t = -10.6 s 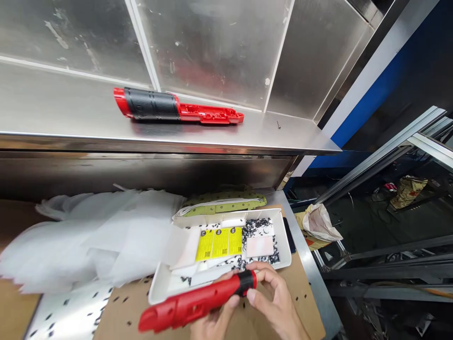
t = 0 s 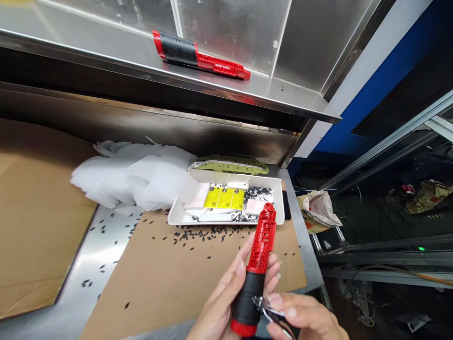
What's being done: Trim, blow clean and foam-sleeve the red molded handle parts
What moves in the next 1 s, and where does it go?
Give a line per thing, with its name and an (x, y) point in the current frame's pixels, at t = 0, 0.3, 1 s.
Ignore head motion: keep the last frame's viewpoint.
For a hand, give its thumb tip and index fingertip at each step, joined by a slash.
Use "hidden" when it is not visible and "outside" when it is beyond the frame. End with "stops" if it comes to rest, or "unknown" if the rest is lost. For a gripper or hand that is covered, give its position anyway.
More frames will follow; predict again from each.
red and black molded handle part: (256, 269) (254, 271) (243, 261)
small metal nail clipper: hidden (306, 301) (275, 295)

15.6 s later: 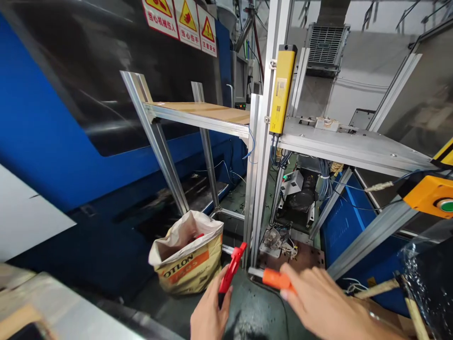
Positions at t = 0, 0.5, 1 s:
red and black molded handle part: (231, 272) (216, 272) (203, 291)
orange air blow gun: (277, 280) (261, 289) (247, 316)
left hand: (229, 288)/(230, 269) (222, 285)/(214, 269) (203, 298)/(204, 286)
right hand: (288, 289)/(283, 276) (275, 303)/(271, 292) (263, 327)/(257, 311)

